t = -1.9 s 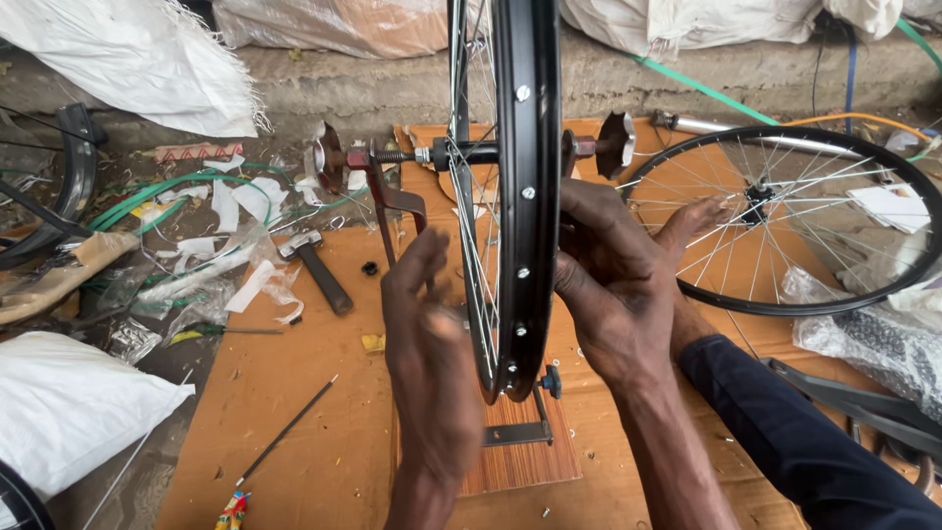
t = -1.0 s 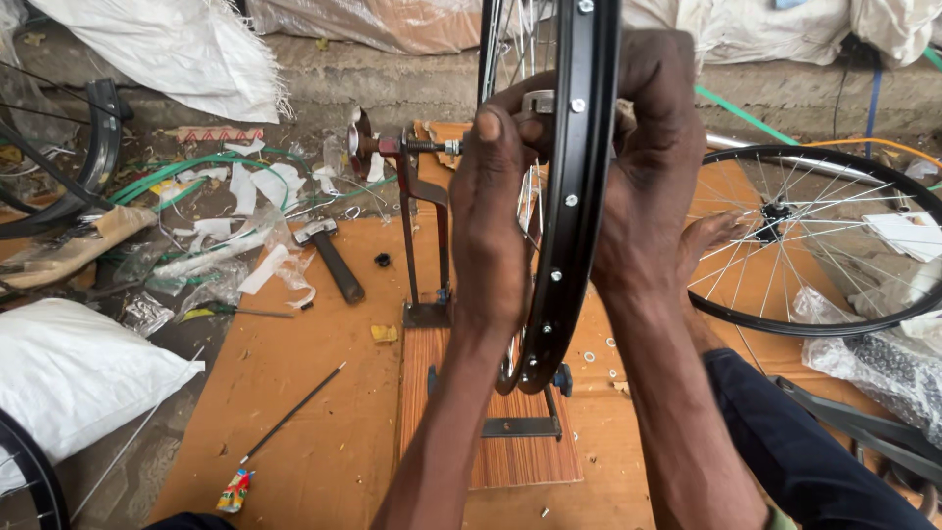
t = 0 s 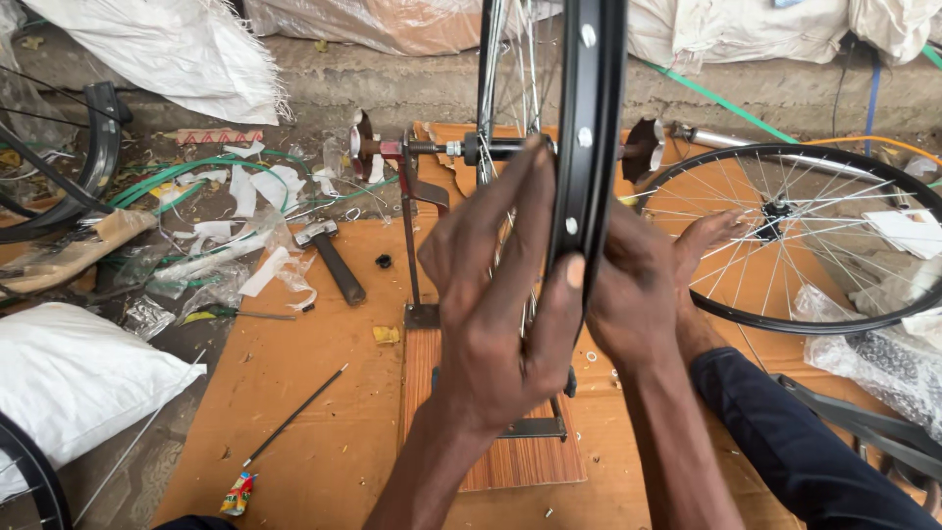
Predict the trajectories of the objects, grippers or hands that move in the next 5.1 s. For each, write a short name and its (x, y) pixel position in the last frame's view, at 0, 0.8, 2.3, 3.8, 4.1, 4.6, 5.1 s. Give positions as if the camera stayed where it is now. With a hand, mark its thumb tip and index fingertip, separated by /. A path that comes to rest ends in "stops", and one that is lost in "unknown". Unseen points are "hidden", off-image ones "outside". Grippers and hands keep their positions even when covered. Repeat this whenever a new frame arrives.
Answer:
black spoked bicycle wheel: (556, 150) (561, 159) (571, 149) (565, 148) (572, 141) (577, 151) (569, 154)
round silver spoke wrench: hidden (545, 163) (549, 143) (635, 146) (607, 158) (561, 177) (603, 181)
left hand: (563, 265)/(532, 174) (497, 175)/(559, 152) (586, 183)/(554, 99) (574, 327)/(539, 245) (574, 230)/(547, 145) (600, 183)/(561, 108) (532, 118)/(574, 186)
right hand: (558, 237)/(556, 225) (555, 179)/(583, 153) (568, 176)/(563, 181) (607, 179)/(620, 166) (560, 233)/(554, 217) (569, 198)/(569, 147) (567, 219)/(585, 199)

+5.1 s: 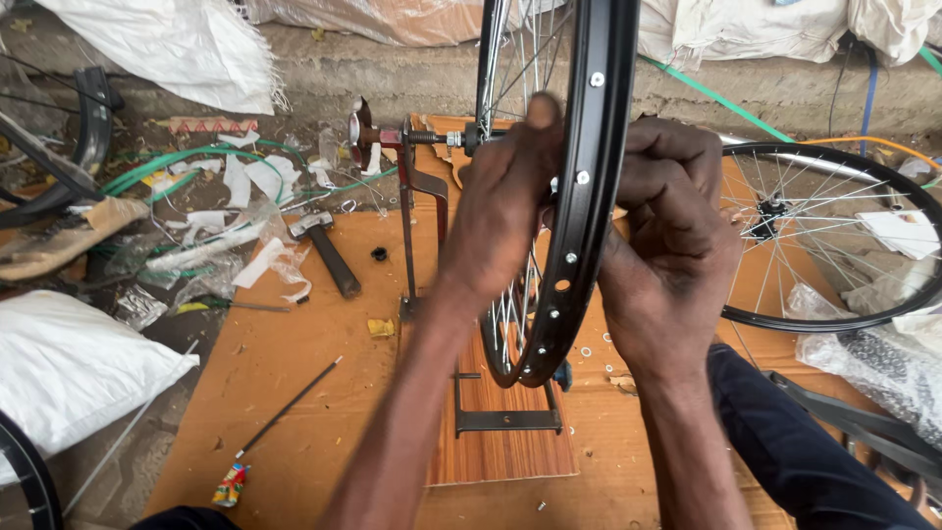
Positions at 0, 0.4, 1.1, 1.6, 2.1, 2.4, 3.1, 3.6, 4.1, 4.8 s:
round silver spoke wrench: (596, 172) (633, 176) (580, 166) (540, 158) (544, 141) (545, 145) (548, 154) (549, 160) (557, 143) (551, 152)
left hand: (524, 108)/(568, 178) (546, 291)/(513, 218) (580, 191)/(549, 120) (507, 112)/(552, 157) (520, 137)/(577, 169) (538, 106)/(537, 140) (565, 228)/(535, 146) (548, 197)/(540, 130) (530, 132)/(553, 154) (580, 227)/(551, 145)
right hand: (559, 211)/(577, 191) (606, 215)/(643, 192) (559, 172)/(581, 122) (573, 183)/(582, 163) (568, 186)/(586, 173) (579, 171)/(598, 155) (563, 179)/(558, 148) (558, 157)/(588, 152) (586, 186)/(591, 169) (579, 186)/(570, 159)

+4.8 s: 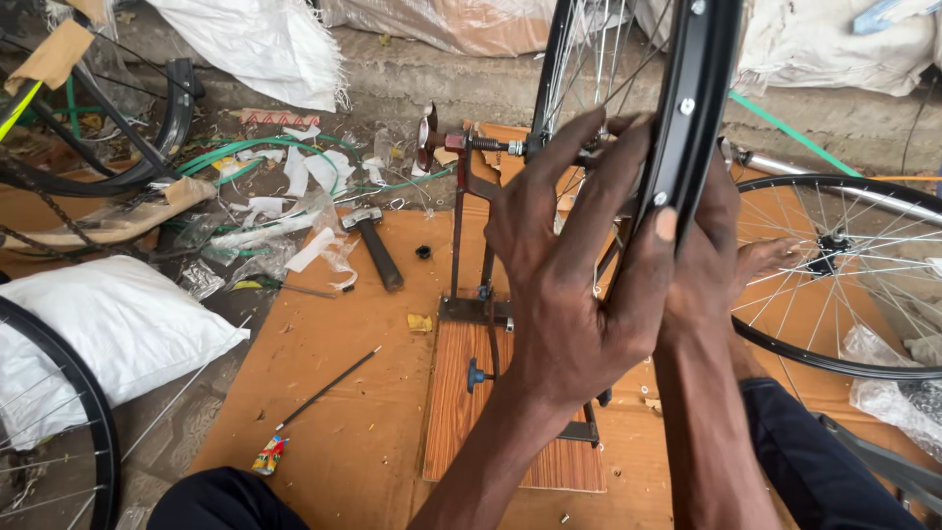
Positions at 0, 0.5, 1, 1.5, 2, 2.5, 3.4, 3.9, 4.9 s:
round silver spoke wrench: (619, 157) (615, 163) (612, 175) (610, 186) (608, 196) (613, 190) (622, 180) (628, 169) hidden
left hand: (648, 229)/(626, 148) (641, 200)/(605, 124) (607, 313)/(590, 260) (654, 205)/(634, 140) (587, 186)/(618, 163) (606, 122)/(612, 196) (655, 201)/(633, 134) (660, 200)/(633, 138) (656, 194)/(631, 119)
right hand: (639, 194)/(632, 168) (613, 169)/(662, 172) (614, 174)/(639, 164) (641, 202)/(622, 190) (608, 193)/(634, 168) (638, 208)/(655, 193) (647, 169)/(642, 125) (638, 170)/(679, 185) (659, 157)/(641, 134)

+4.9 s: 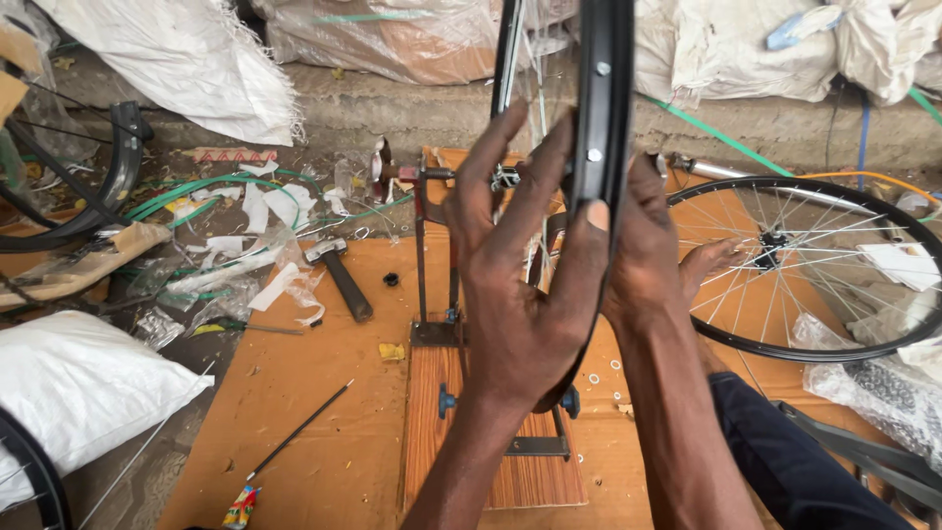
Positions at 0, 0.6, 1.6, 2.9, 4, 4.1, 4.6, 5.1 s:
round silver spoke wrench: hidden (554, 164) hidden hidden hidden (546, 202) (671, 254) (623, 394)
left hand: (595, 215)/(565, 145) (530, 210)/(535, 157) (580, 254)/(550, 179) (520, 154)/(527, 142) (573, 213)/(548, 147) (573, 216)/(543, 151) (560, 335)/(542, 262) (432, 356)/(454, 334)
right hand: (600, 174)/(583, 153) (553, 167)/(595, 163) (562, 238)/(564, 218) (593, 187)/(607, 186) (553, 204)/(596, 221) (552, 205)/(590, 216) (668, 275)/(678, 258) (609, 399)/(620, 405)

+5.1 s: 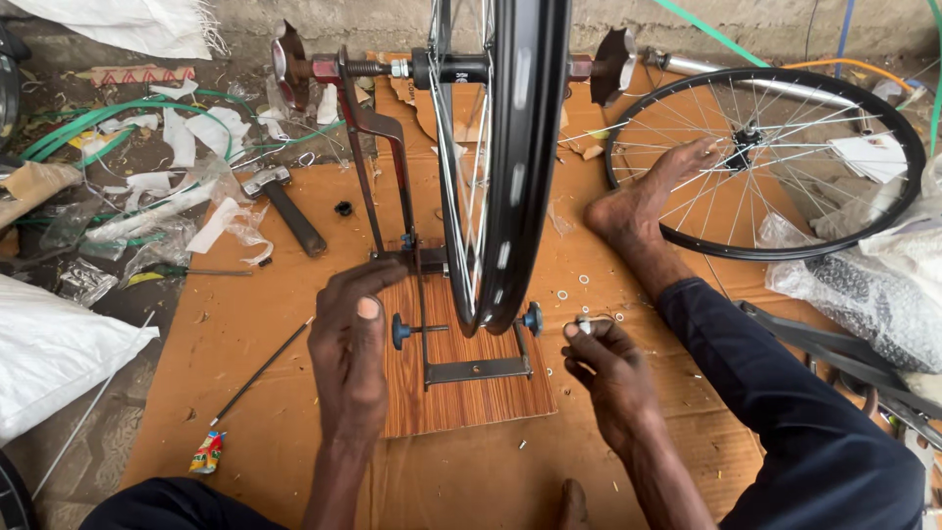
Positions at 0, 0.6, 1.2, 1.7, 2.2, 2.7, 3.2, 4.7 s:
black spoked bicycle wheel: (500, 81) (500, 77) (500, 80) (510, 85) (511, 84) (510, 85) (509, 83) (498, 147)
round silver spoke wrench: (586, 325) (548, 344) (538, 352) hidden hidden hidden hidden (523, 364)
left hand: (370, 305)/(399, 278) (422, 257)/(481, 224) (437, 287)/(452, 268) (516, 305)/(489, 292) (513, 308)/(486, 305) (512, 307)/(487, 306) (504, 320)/(486, 325) (391, 271)/(415, 276)
right hand: (572, 331)/(583, 336) (538, 349)/(550, 358) (533, 356)/(532, 366) (527, 368)/(523, 372) (525, 370)/(522, 375) (525, 370)/(522, 375) (525, 371)/(520, 374) (512, 365)/(514, 381)

